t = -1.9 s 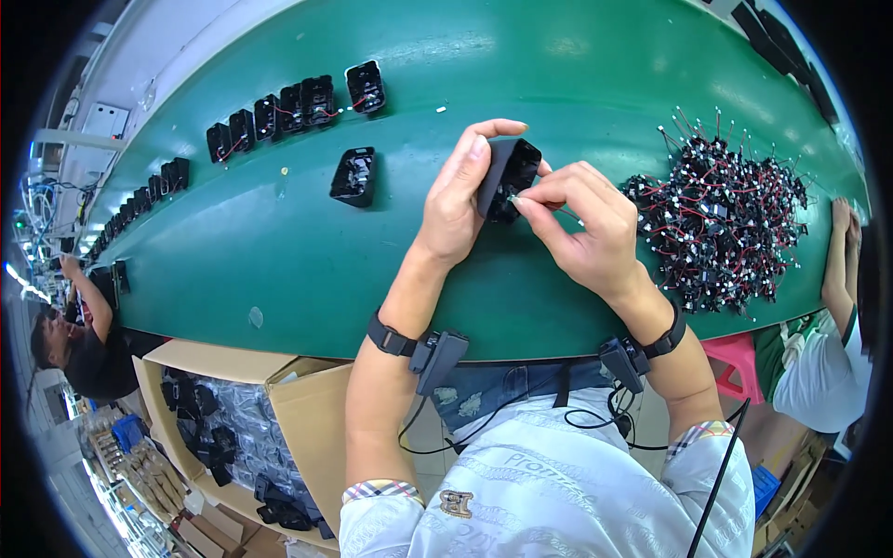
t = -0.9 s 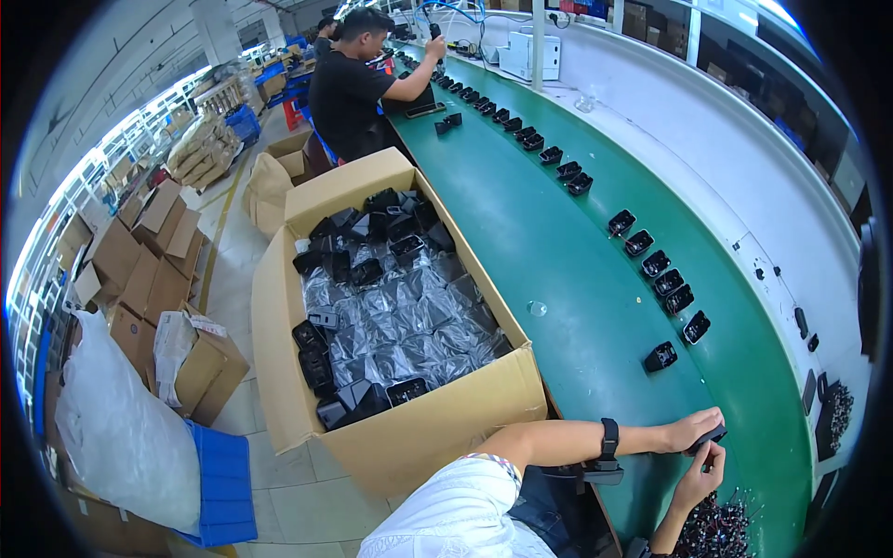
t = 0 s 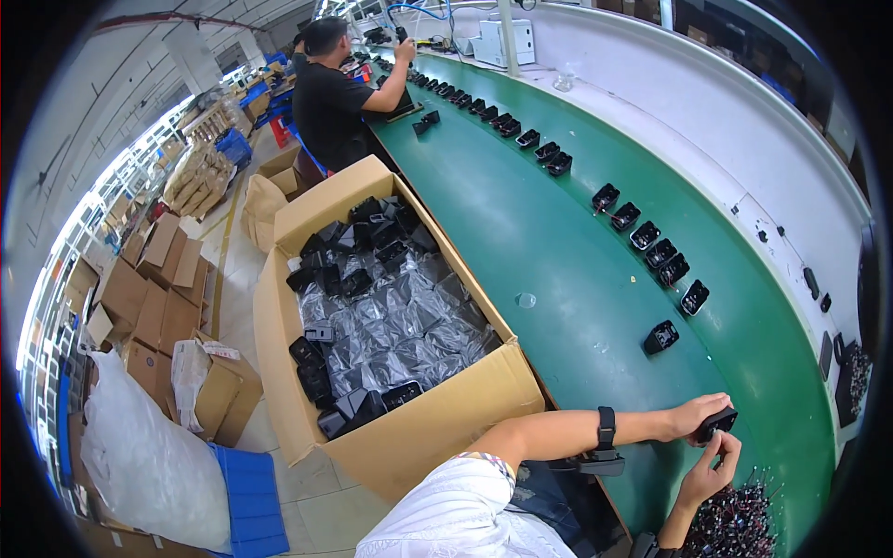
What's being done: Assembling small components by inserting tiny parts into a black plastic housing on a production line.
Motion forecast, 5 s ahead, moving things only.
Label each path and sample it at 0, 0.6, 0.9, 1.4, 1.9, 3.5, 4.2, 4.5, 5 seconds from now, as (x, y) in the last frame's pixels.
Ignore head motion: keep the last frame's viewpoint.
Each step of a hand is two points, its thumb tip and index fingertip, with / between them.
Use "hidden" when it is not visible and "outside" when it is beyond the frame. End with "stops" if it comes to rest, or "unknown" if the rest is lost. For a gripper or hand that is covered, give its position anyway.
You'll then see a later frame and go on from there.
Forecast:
black plastic housing: (716, 424) (715, 427) (717, 422) (718, 416) (725, 424) (719, 411) (748, 351) (715, 306) (715, 321)
black plastic housing: (660, 338) (660, 338) (660, 338) (660, 338) (660, 338) (660, 338) (660, 338) (660, 338) (676, 327)
left hand: (725, 396)/(727, 414) (723, 400)/(725, 418) (725, 398)/(727, 416) (719, 393)/(723, 411) (718, 391)/(724, 415) (727, 394)/(727, 394) (715, 358)/(719, 323) (677, 329)/(669, 298) (682, 332)/(679, 312)
right hand: (719, 435)/(717, 438) (712, 439)/(710, 442) (712, 437)/(711, 439) (705, 438)/(705, 438) (704, 433)/(710, 432) (699, 433)/(712, 420) (733, 365)/(740, 352) (699, 321)/(708, 312) (705, 329)/(718, 318)

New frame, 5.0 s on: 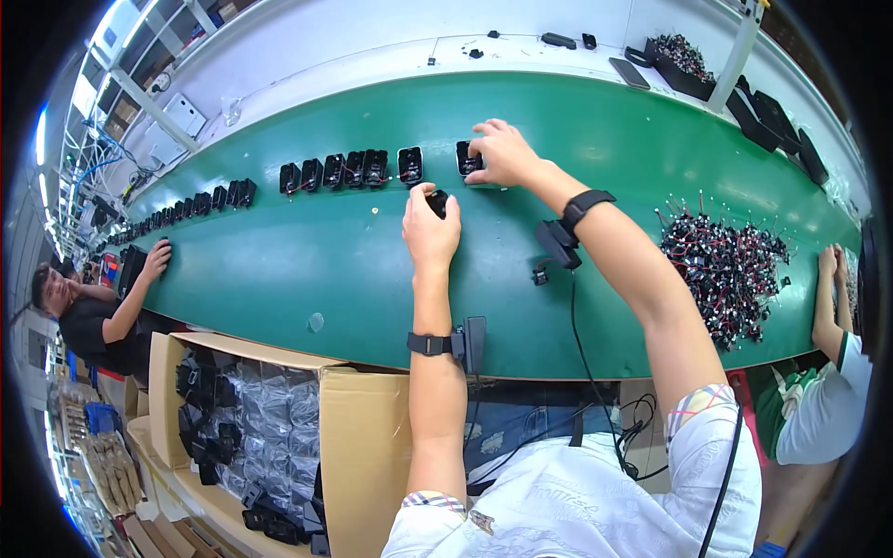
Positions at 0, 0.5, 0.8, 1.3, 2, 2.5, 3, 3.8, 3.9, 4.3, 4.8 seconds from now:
black plastic housing: (469, 159) (437, 158) stops
black plastic housing: (437, 204) (484, 204) (499, 213) (544, 221) (535, 226) (545, 248) (546, 247) (558, 231) (555, 233) (550, 221) (495, 205)
small wired circuit board: (540, 276) (540, 276) (545, 274) (550, 251) (572, 237) (548, 275) (539, 282) hidden hidden hidden hidden
left hand: (451, 199)/(432, 189) (504, 211)/(475, 191) (515, 226)/(486, 201) (529, 223)/(533, 213) (536, 257)/(535, 221) (533, 277)/(551, 252) (538, 272)/(552, 259) (541, 212)/(563, 236) (539, 213)/(562, 235) (535, 198)/(555, 217) (496, 191)/(470, 187)
right hand: (473, 172)/(476, 152) (559, 242)/(568, 229) (539, 279)/(552, 271) (561, 256)/(567, 247) (582, 242)/(584, 230) (559, 275)/(563, 262) (554, 279)/(552, 267) (580, 252)/(569, 250) (574, 251)/(563, 249) (556, 240)/(549, 222) (533, 204)/(475, 186)

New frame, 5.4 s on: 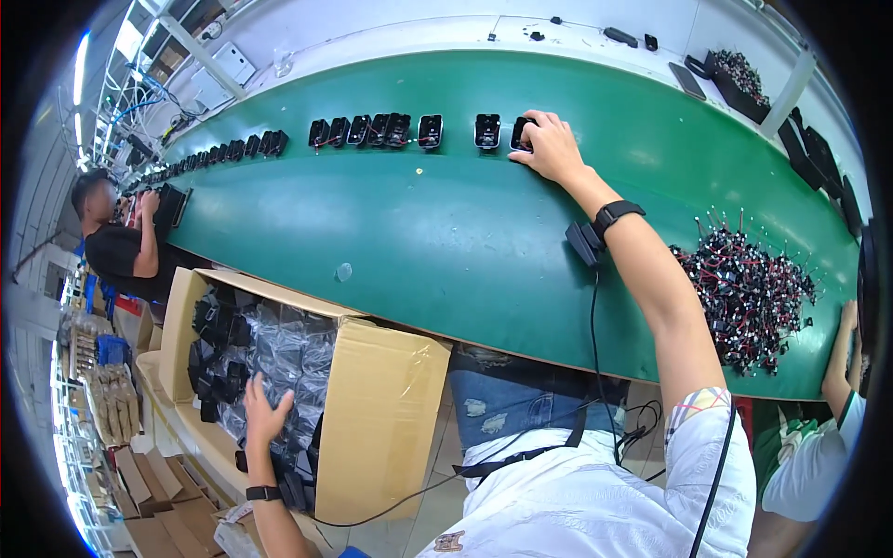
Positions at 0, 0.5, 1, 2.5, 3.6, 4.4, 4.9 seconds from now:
black plastic housing: (523, 134) (496, 132) stops
black plastic housing: hidden hidden hidden hidden (339, 347) (456, 194) (532, 156)
bunch of small wired parts: hidden hidden hidden (693, 257) (643, 240) (585, 239) (593, 243)
left hand: (288, 396)/(255, 374) (252, 381)/(222, 365) (235, 346)/(198, 346) (259, 292)/(247, 280) (344, 368)/(333, 326) (465, 217)/(439, 174) (547, 167)/(537, 152)
right hand: (514, 157)/(528, 144) (693, 257)/(688, 214) (698, 274)/(699, 239) (698, 278)/(702, 252) (653, 252)/(649, 230) (625, 242)/(621, 227) (582, 240)/(580, 223)

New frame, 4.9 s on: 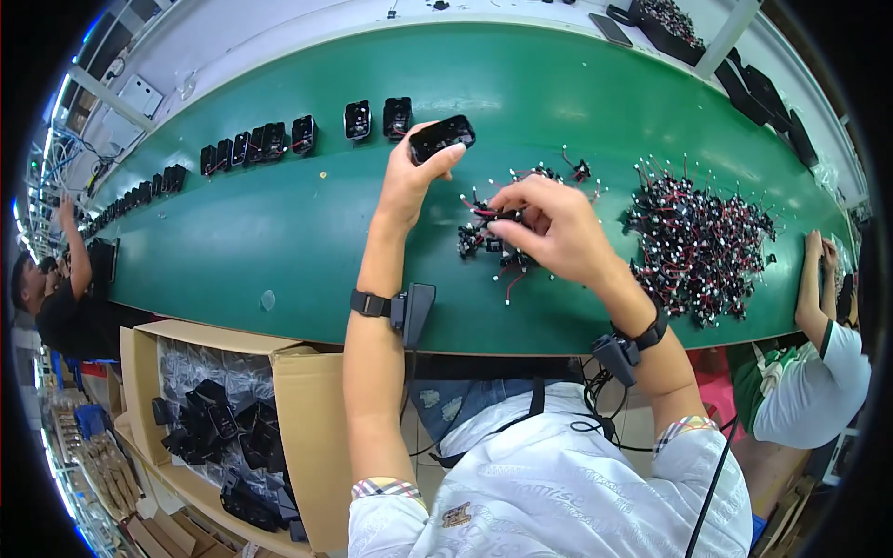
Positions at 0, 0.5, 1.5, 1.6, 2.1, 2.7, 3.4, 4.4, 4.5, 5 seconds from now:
black plastic housing: (441, 139) (448, 159) (462, 167) (468, 167) (454, 163) (466, 166) (464, 177) (481, 183) (478, 176) (457, 159)
small wired circuit board: (487, 213) (518, 193) (511, 177) (516, 178) (484, 164) (510, 150) (468, 188) (485, 186) (484, 178) hidden
left hand: (459, 149)/(447, 134) (442, 147)/(466, 150) (444, 173)/(484, 169) (446, 176)/(492, 175) (422, 168)/(473, 154) (460, 185)/(479, 161) (450, 190)/(486, 177) (463, 165)/(498, 183) (450, 155)/(497, 178) (428, 134)/(482, 161)
right hand: (509, 224)/(504, 206) (521, 201)/(500, 189) (520, 128)/(525, 119) (520, 126)/(526, 118) (495, 165)/(484, 150) (516, 145)/(506, 135) (484, 183)/(487, 171) (495, 187)/(492, 174) (497, 182)/(494, 167) (487, 194)/(476, 154)

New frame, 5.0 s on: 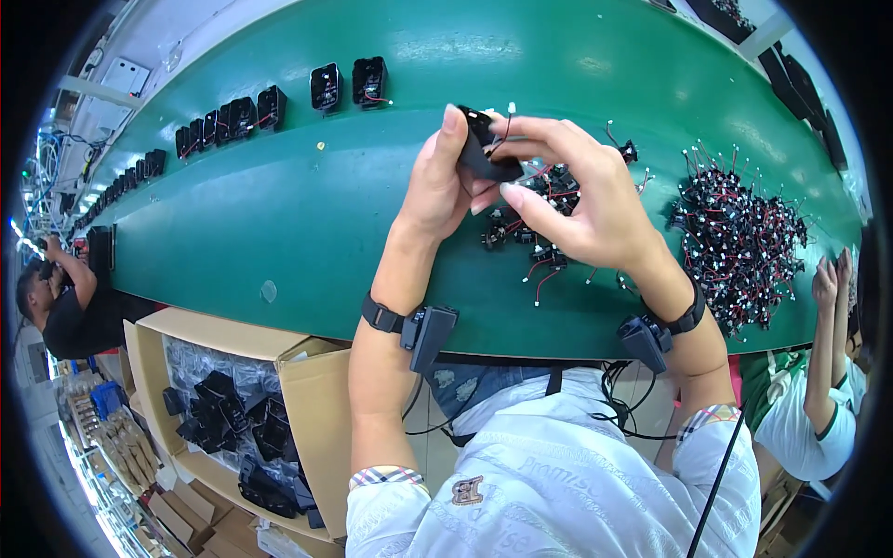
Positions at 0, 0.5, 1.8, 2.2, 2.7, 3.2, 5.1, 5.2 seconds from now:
black plastic housing: (486, 145) (476, 162) (387, 97) stops
black plastic housing: hidden hidden hidden (249, 410) (221, 368) (434, 217) (402, 285) (400, 279)
small wired circuit board: hidden hidden (474, 146) (473, 234) (475, 252) (521, 245) (426, 286) (431, 278)
left hand: (445, 105)/(513, 136) (450, 101)/(502, 94) (269, 433)/(238, 406) (260, 421)/(243, 400) (258, 386)/(182, 318) (451, 244)/(431, 170) (456, 306)/(402, 217) (452, 300)/(397, 214)
right hand: (521, 185)/(508, 133) (523, 198)/(512, 179) (480, 161)/(476, 136) (490, 241)/(470, 228) (489, 246)/(468, 249) (556, 246)/(544, 233) (444, 282)/(462, 276) (445, 276)/(468, 277)

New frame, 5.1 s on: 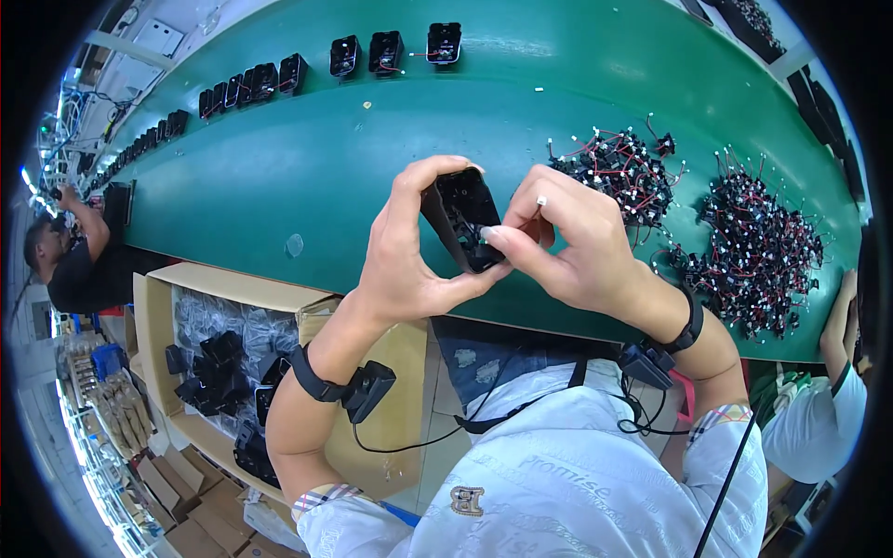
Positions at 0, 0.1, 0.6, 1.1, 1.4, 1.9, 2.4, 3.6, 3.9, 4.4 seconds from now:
black plastic housing: (463, 219) (461, 213) (467, 226) (474, 224) (474, 235) (464, 219) (476, 35) (465, 40) stops
black plastic housing: hidden hidden hidden hidden hidden hidden hidden (451, 160) (453, 169) (461, 176)
small wired circuit board: hidden hidden hidden hidden hidden hidden hidden (510, 143) (495, 144) (467, 140)
left hand: (502, 262)/(464, 160) (498, 256)/(458, 156) (501, 270)/(469, 165) (505, 276)/(484, 171) (510, 289)/(489, 154) (520, 265)/(447, 172) (249, 341)/(231, 321) (469, 196)/(468, 137) (482, 215)/(456, 122) (485, 220)/(455, 124)
right hand: (497, 231)/(516, 227) (498, 227)/(521, 229) (490, 242)/(506, 234) (502, 252)/(500, 236) (511, 263)/(493, 244) (519, 242)/(492, 234) (478, 62)/(488, 43) (509, 152)/(508, 138) (503, 159)/(485, 133) (488, 145)/(489, 133)

